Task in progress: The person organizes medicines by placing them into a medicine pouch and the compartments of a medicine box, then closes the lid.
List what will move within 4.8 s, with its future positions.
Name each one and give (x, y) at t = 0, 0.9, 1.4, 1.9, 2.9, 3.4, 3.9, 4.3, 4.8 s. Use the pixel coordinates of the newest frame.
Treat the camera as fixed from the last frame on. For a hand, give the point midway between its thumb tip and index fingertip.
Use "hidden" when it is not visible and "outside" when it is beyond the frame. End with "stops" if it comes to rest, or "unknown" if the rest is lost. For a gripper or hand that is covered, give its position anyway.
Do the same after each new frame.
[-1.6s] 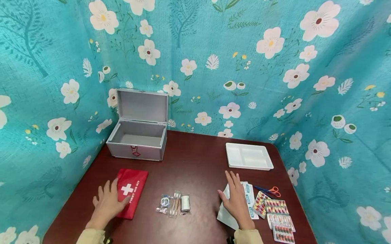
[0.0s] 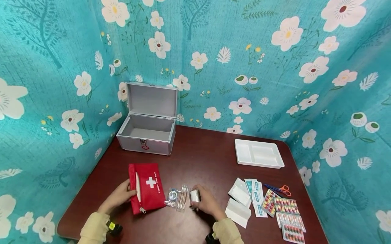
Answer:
white gauze roll: (195, 197) (190, 185) (174, 177) (156, 171) (155, 175) (150, 178) (149, 181) stops
left hand: (140, 187) (146, 178) (150, 176) (151, 176) (148, 175) (147, 175) (146, 175) (146, 181) (145, 184)
right hand: (195, 198) (194, 183) (177, 176) (161, 170) (159, 171) (154, 177) (158, 173) (180, 180) (185, 194)

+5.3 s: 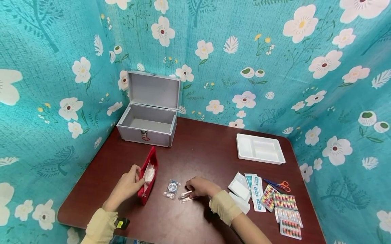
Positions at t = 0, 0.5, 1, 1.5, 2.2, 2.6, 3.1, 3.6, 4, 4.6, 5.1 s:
clear packet of cotton swabs: (187, 196) (190, 190) (173, 174) (160, 170) (151, 170) stops
tape roll in clear wrapper: (172, 189) (172, 189) (172, 189) (172, 189) (172, 189) (172, 189) (171, 187) (174, 187) (172, 179) (151, 170) (147, 176)
right hand: (195, 195) (190, 190) (176, 176) (162, 169) (158, 166) (162, 169) (171, 184) (178, 187) (175, 176) (157, 166) (149, 175)

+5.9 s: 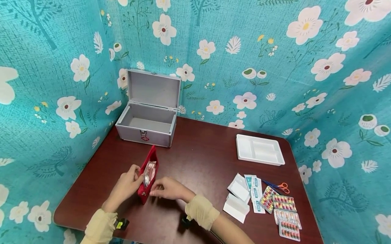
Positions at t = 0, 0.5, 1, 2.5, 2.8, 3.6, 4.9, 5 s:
red first aid pouch: (148, 176) (149, 170) (150, 168) (151, 176) (151, 175) (153, 174) (152, 119) (152, 120)
left hand: (145, 175) (147, 182) (147, 188) (140, 192) (138, 190) (140, 188) (142, 113) (142, 114)
right hand: (153, 193) (148, 198) (150, 195) (166, 166) (172, 156) (171, 162) (172, 118) (169, 120)

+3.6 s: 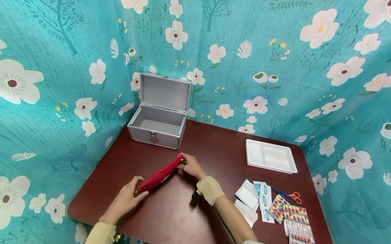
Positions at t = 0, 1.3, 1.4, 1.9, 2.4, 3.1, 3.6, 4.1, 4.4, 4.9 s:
red first aid pouch: (161, 175) (163, 121) (163, 121) (163, 124) (160, 129) stops
white compartment tray: (271, 157) (271, 157) (271, 157) (271, 157) (271, 157) (271, 157) (271, 157) (272, 155) (256, 151) (217, 155)
left hand: (148, 187) (152, 115) (153, 115) (154, 119) (155, 122) (197, 132) (237, 147) (252, 152) (236, 149) (196, 154)
right hand: (179, 164) (181, 120) (179, 122) (176, 129) (172, 129) (224, 135) (290, 151) (301, 167) (283, 164) (246, 170)

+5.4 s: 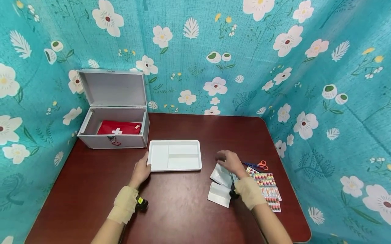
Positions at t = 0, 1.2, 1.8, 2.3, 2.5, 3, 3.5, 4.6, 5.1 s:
white gauze pad packet: (221, 176) (217, 165) (179, 156) (161, 159) (160, 159) stops
left hand: (150, 158) (150, 161) (152, 162) (151, 160) (152, 161) (151, 164) stops

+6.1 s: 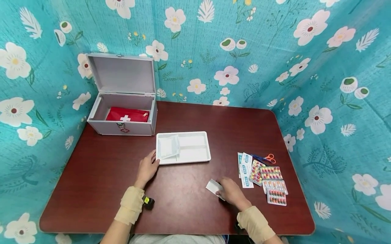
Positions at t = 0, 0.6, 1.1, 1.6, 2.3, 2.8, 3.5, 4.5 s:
white gauze pad packet: (216, 188) (184, 152) (165, 149) stops
right hand: (219, 190) (188, 149) (171, 140) (173, 149) (169, 151) (171, 152) (217, 144) (247, 159)

